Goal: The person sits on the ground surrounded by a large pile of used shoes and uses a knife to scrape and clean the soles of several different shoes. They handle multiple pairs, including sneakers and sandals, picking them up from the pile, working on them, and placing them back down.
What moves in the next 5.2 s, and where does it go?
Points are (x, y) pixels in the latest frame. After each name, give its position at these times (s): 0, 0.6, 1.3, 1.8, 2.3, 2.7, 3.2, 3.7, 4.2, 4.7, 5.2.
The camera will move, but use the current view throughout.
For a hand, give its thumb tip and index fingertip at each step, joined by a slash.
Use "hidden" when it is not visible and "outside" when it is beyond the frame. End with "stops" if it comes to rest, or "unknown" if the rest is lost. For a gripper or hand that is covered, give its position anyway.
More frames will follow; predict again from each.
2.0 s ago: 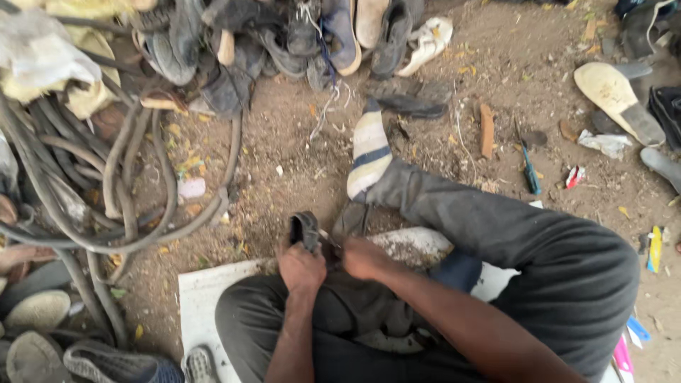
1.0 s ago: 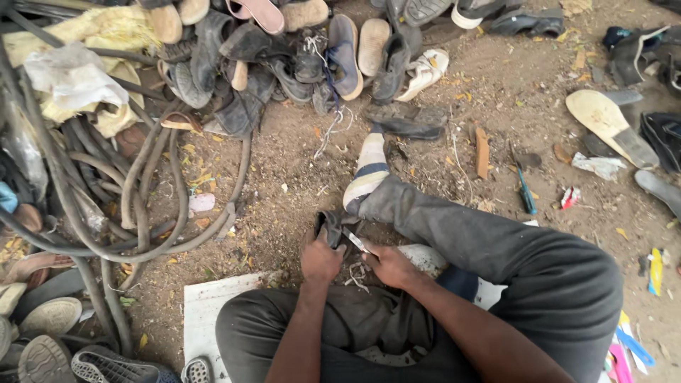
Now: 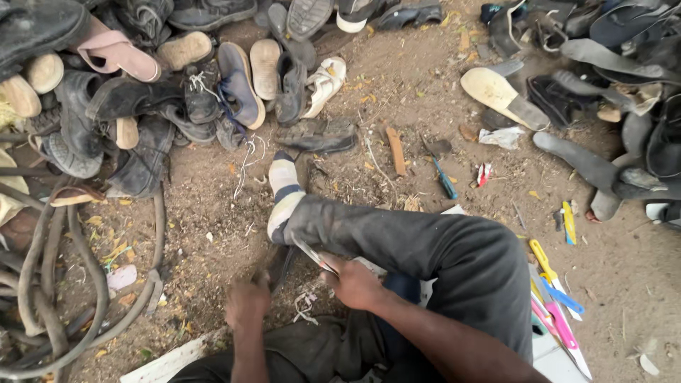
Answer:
knife with orange handle: (317, 259) (358, 168) (374, 165) (308, 247) (292, 265) (281, 252) (298, 268) (303, 278) (300, 279) (325, 300) (321, 296)
dusty black lace-up shoe: (321, 140) (321, 140) (315, 168) (261, 252) (261, 240) (266, 245) (266, 246) (268, 250) (273, 252) (294, 255) (300, 252)
left hand: (272, 266)/(258, 276) outside (293, 272)/(286, 261) (262, 276)/(244, 276) (277, 265)/(269, 260) (277, 269)/(273, 270) (270, 271)/(266, 270) (275, 275)/(269, 274) (285, 281)/(281, 279) (307, 274)/(310, 269) (294, 263)/(302, 259)
right hand: (323, 279)/(322, 259) (349, 188)/(355, 181) (352, 189)/(367, 191) (318, 265)/(323, 266) (313, 282)/(320, 274) (309, 274)/(307, 267) (316, 286)/(320, 277) (312, 288)/(317, 283) (309, 294)/(315, 302) (328, 309)/(329, 302) (317, 303)/(317, 308)

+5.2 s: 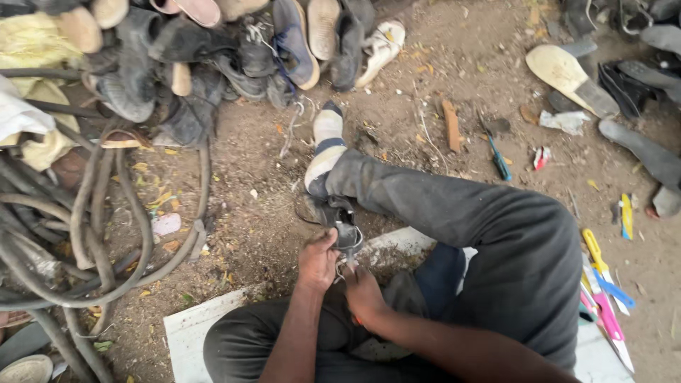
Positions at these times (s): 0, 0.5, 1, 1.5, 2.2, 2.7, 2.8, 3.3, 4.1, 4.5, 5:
knife with orange handle: (351, 266) (352, 263) (356, 262) (348, 247) (359, 235) (346, 249) (338, 239) (339, 255) (342, 282) (346, 291) (356, 264)
dusty black lace-up shoe: (338, 220) (342, 215) (349, 219) (351, 215) (307, 226) (309, 223) (310, 223) (304, 226) (323, 223) (319, 223) (321, 211)
left hand: (332, 230)/(338, 228) (361, 242)/(354, 231) (362, 225)/(358, 221) (357, 215)/(355, 211) (334, 221)/(327, 220) (324, 213)/(323, 215) (322, 212)/(319, 219) (307, 201)/(307, 205) (322, 228)/(323, 223) (315, 220)/(314, 213) (343, 229)/(308, 222)
right hand: (347, 272)/(346, 277) (345, 268)/(348, 280) (346, 269)/(347, 275) (342, 252)/(340, 262) (365, 245)/(376, 248) (340, 254)/(346, 253) (339, 255)/(346, 256) (348, 263)/(352, 253) (341, 279)/(346, 280) (340, 291)/(344, 298) (355, 273)/(357, 270)

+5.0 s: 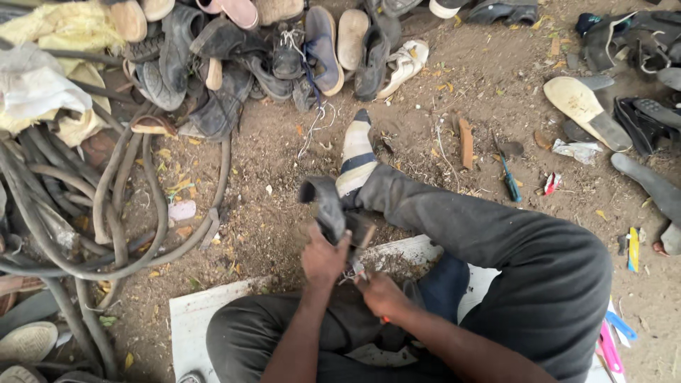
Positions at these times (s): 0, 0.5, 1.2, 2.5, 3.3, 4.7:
knife with orange handle: (360, 271) (364, 273) (368, 280) (439, 198) (358, 236) (351, 263)
dusty black lace-up shoe: (332, 215) (349, 219) (356, 226) (309, 227) (310, 241) (315, 275)
left hand: (351, 235)/(317, 225) (367, 240)/(337, 225) (349, 233)/(349, 240) (340, 220)/(329, 225) (336, 220)/(326, 217) (318, 254)/(307, 258)
right hand: (358, 280)/(360, 278) (358, 289)/(360, 297) (359, 286)/(360, 298) (436, 211)/(439, 209) (359, 243)/(360, 243) (366, 280)/(363, 270)

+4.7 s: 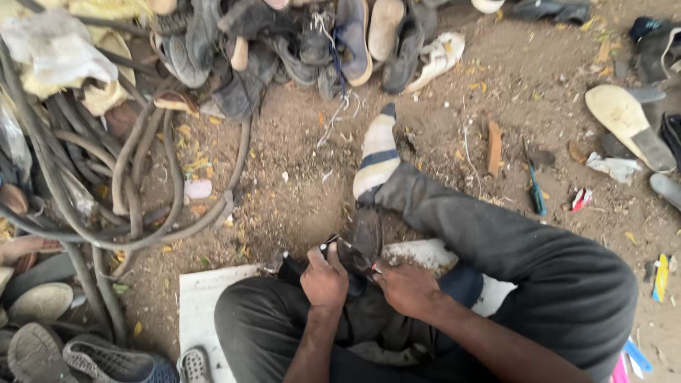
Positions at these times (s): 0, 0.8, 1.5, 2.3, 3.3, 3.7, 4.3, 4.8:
knife with orange handle: (362, 259) (378, 241) (392, 227) (360, 263) (366, 223) (355, 217) (364, 245) (392, 246)
dusty black lace-up shoe: (325, 266) outside outside stops
blue canvas sneaker: (352, 43) (352, 43) (352, 43) (350, 66) (341, 190) (346, 196) (340, 204) (342, 205)
left hand: (330, 245)/(318, 248) (430, 232)/(423, 193) (230, 282)/(220, 286) (357, 120)/(348, 97) (344, 219)/(340, 202) (347, 231)/(348, 219) (336, 227)/(335, 222) (336, 228)/(330, 224)
right hand: (375, 277)/(373, 267) (398, 272)/(402, 259) (396, 255)/(398, 244) (351, 203)/(355, 194) (374, 248)/(381, 239) (372, 246)/(376, 243) (374, 269)/(374, 254) (402, 269)/(405, 262)

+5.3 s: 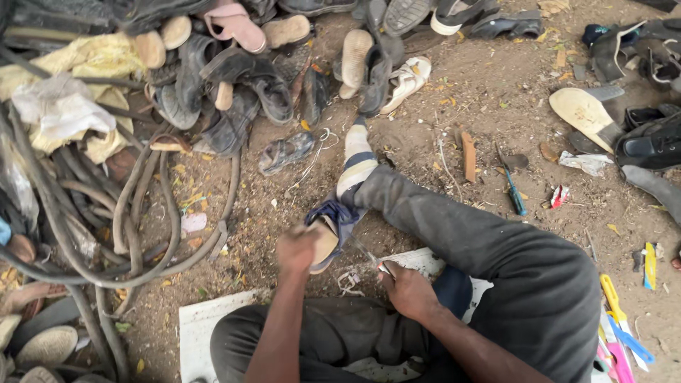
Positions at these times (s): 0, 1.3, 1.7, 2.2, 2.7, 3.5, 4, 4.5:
knife with orange handle: (375, 261) (336, 247) (346, 253) (347, 260) (350, 288) (371, 296) (405, 276) (393, 296)
blue canvas sneaker: (331, 229) (329, 226) (329, 225) (330, 228) (328, 233) (333, 236) (368, 230) (374, 233)
left hand: (316, 236)/(309, 243) (330, 261)/(331, 254) (337, 259)/(337, 254) (330, 254)/(328, 250) (333, 261)/(332, 264) (323, 280)/(326, 265) (395, 261)/(391, 259) (385, 244)/(381, 248)
right hand: (382, 277)/(385, 270) (354, 262)/(355, 252) (365, 278)/(365, 267) (350, 276)/(352, 271) (346, 298)/(345, 298) (377, 319)/(378, 327) (408, 286)/(406, 288) (393, 319)/(396, 331)

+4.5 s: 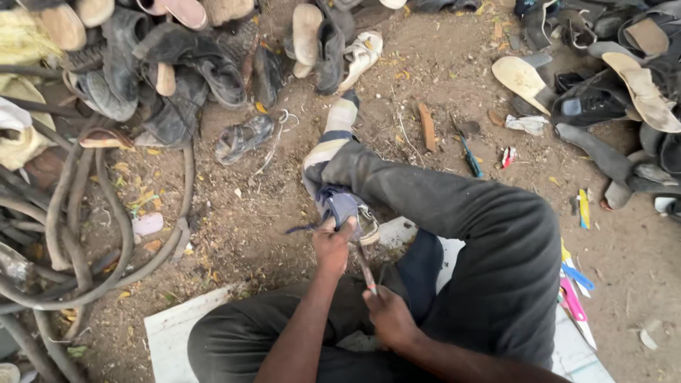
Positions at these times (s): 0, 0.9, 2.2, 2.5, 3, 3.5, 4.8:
knife with orange handle: (366, 271) (351, 268) (331, 251) (324, 251) (362, 249) (328, 228) (331, 286)
blue canvas sneaker: (343, 211) (341, 208) (289, 243) (287, 238) (302, 231) (306, 230) (298, 230)
left hand: (353, 222)/(349, 226) (344, 245)/(346, 227) (303, 218)/(299, 235) (295, 217)/(289, 237) (336, 219)/(314, 208) (316, 227)/(314, 226) (284, 216)/(286, 213)
right hand: (368, 294)/(372, 304) (348, 254)/(345, 264) (339, 267)/(343, 253) (334, 271)/(336, 269) (362, 260)/(368, 259) (333, 240)/(338, 238) (338, 292)/(341, 290)

